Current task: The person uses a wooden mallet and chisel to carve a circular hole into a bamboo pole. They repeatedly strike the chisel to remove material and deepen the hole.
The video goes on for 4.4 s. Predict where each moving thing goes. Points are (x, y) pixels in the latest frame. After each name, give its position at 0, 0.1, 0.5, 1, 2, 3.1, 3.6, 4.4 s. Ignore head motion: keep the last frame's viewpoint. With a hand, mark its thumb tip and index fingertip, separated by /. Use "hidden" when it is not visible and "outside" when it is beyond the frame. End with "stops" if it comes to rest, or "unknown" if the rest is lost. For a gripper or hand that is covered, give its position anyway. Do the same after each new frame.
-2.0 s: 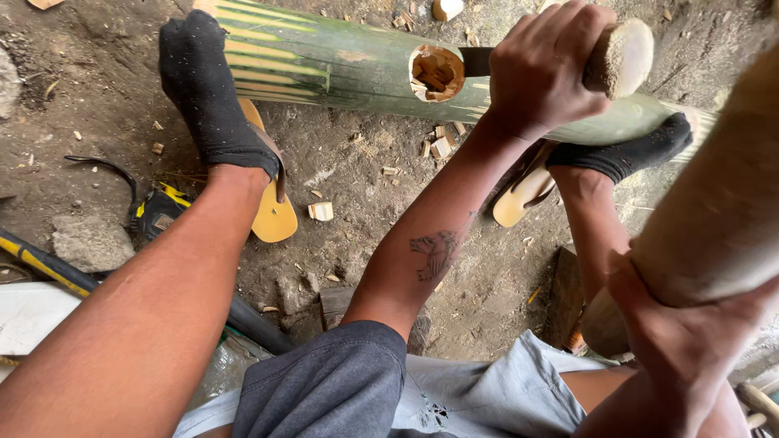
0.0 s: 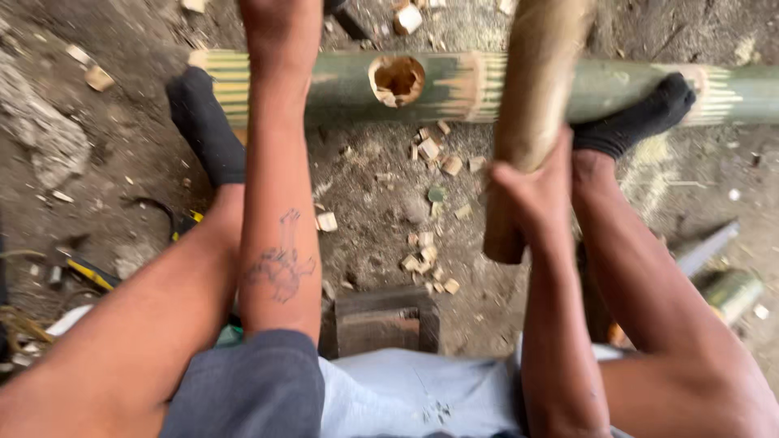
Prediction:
thick wooden mallet: (536, 91) (499, 106) (495, 108) (491, 116) (566, 75) (506, 59) (521, 66) (467, 84)
wooden-handled chisel: hidden (331, 19) (328, 21) (338, 25) (354, 29) (356, 25) (386, 37) hidden
right hand: (492, 172)/(546, 123) (472, 179)/(519, 130) (472, 173)/(515, 130) (473, 175)/(513, 132) (532, 161)/(626, 50) (529, 169)/(596, 33) (522, 166)/(584, 43) (485, 190)/(530, 89)

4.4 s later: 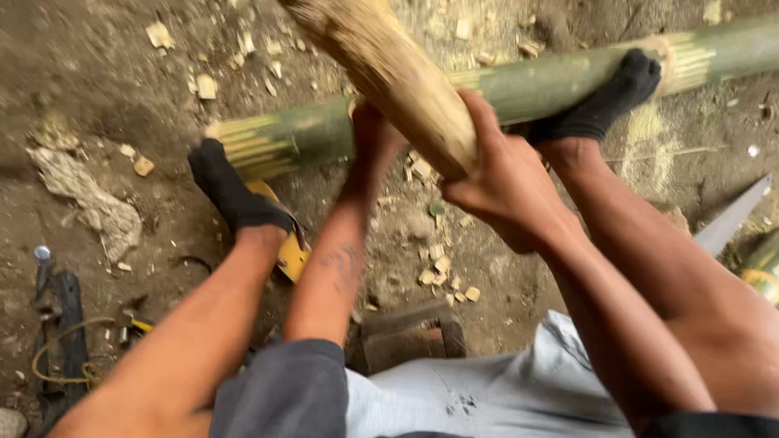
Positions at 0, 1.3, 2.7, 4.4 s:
thick wooden mallet: (408, 88) (456, 60) (375, 34) (457, 98)
wooden-handled chisel: hidden (294, 48) (302, 54) (253, 75)
left hand: (415, 81)/(397, 70) (272, 14)/(280, 21) (336, 19)/(319, 15) (240, 55)/(236, 61)
right hand: (451, 180)/(468, 77) (457, 136)/(491, 64) (439, 119)/outside (460, 198)/(495, 131)

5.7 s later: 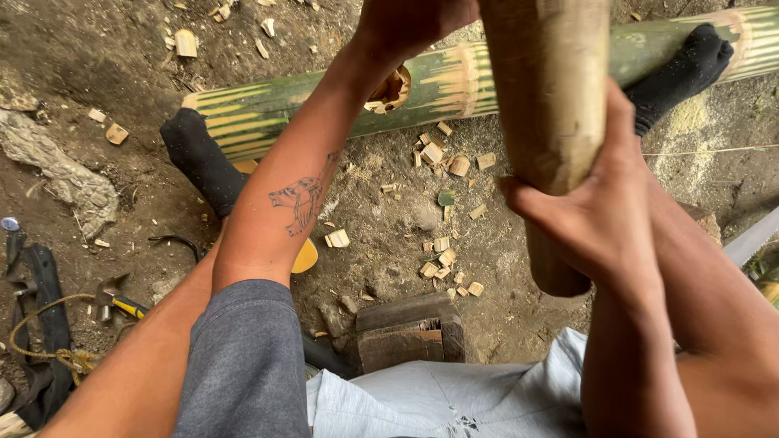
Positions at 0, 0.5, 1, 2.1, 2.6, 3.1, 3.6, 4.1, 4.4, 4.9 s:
thick wooden mallet: (548, 91) (618, 86) (532, 68) (509, 88) (484, 96) (430, 76) (439, 30) (480, 23) (496, 72) (635, 59)
wooden-handled chisel: hidden hidden hidden hidden hidden hidden hidden hidden (430, 111) (359, 15)
right hand: (510, 185)/(600, 73) (526, 148)/(625, 32) (528, 162)/(596, 56) (492, 194)/(556, 45) (418, 145)/outside (450, 144)/outside (474, 120)/outside (479, 90)/outside (488, 154)/(540, 24) (531, 105)/(610, 5)

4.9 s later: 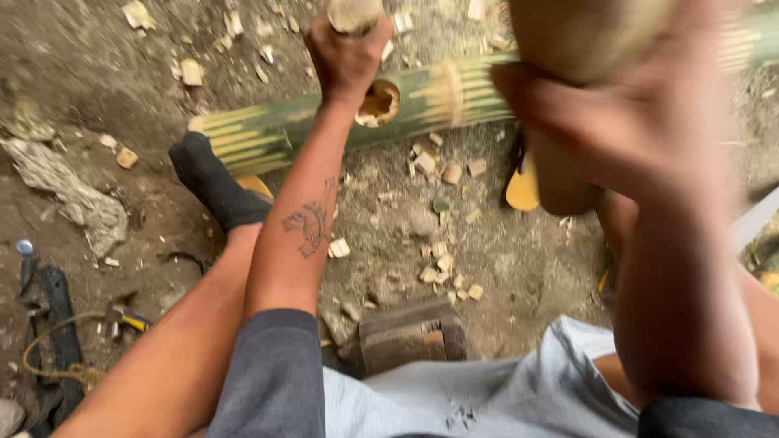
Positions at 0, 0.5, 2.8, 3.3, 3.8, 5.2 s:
thick wooden mallet: (584, 43) (471, 60) (496, 68) (437, 51) (544, 50) (497, 63)
wooden-handled chisel: (355, 34) (400, 105) hidden hidden (310, 36) (342, 45)
left hand: (379, 11)/(374, 11) (402, 70)/(392, 67) unknown
right hand: (503, 89)/(559, 1) (467, 129)/(502, 3) (455, 130)/outside (464, 111)/outside (495, 106)/outside (469, 133)/outside

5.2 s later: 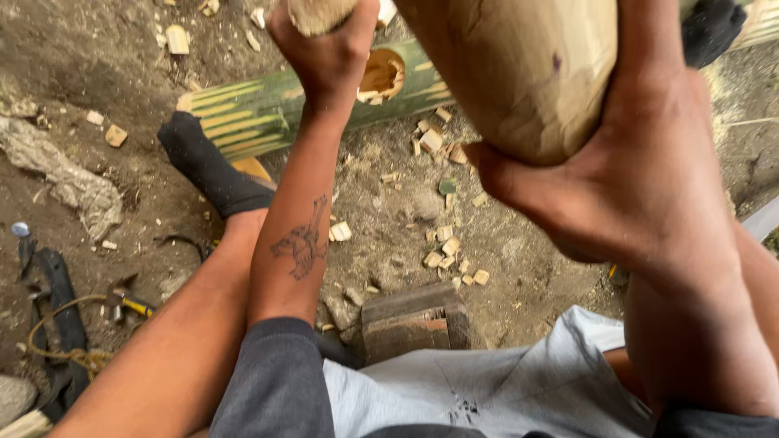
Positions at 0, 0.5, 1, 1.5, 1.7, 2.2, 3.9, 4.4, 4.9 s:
thick wooden mallet: (523, 73) (423, 68) (469, 51) (489, 57) (436, 38) (433, 42) (475, 63) (480, 63) (554, 31)
wooden-handled chisel: (335, 30) (312, 46) hidden hidden hidden hidden hidden hidden hidden
left hand: outside (365, 12)/(348, 10) (352, 11)/(334, 6) (356, 10)/outside outside (392, 4)/outside unknown
right hand: (485, 150)/outside (473, 176)/(502, 24) (509, 178)/outside (485, 164)/outside (466, 136)/outside (460, 140)/outside (488, 131)/(512, 59) (493, 131)/(518, 55) (561, 104)/outside

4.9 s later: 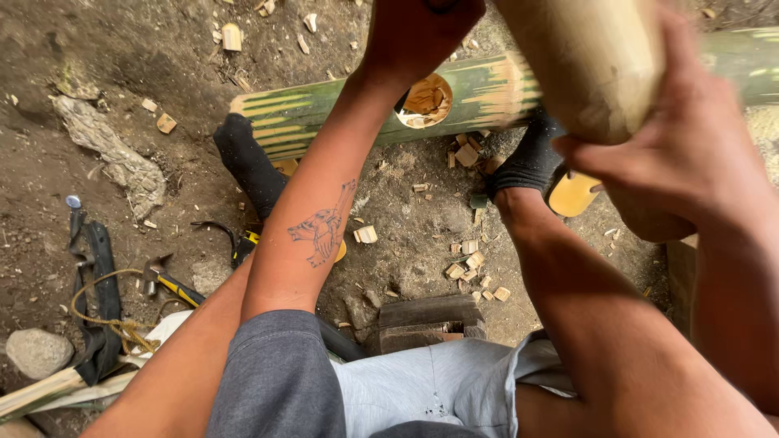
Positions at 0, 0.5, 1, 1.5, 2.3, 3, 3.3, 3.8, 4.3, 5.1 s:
thick wooden mallet: (596, 67) (542, 80) (501, 68) (518, 72) (582, 73) (769, 74) (650, 67) (599, 82) (548, 100) (557, 75)
wooden-handled chisel: hidden (427, 48) hidden hidden (400, 40) (399, 44) (402, 43) (400, 53) (414, 68) (395, 49)
right hand: (593, 140)/(665, 20) (566, 179)/(617, 51) (538, 181)/(590, 68) (540, 168)/(586, 45) (555, 167)/(641, 49) (554, 146)/(599, 23) (577, 119)/(611, 52) (562, 172)/(598, 43) (561, 202)/(596, 64) (545, 156)/(599, 72)

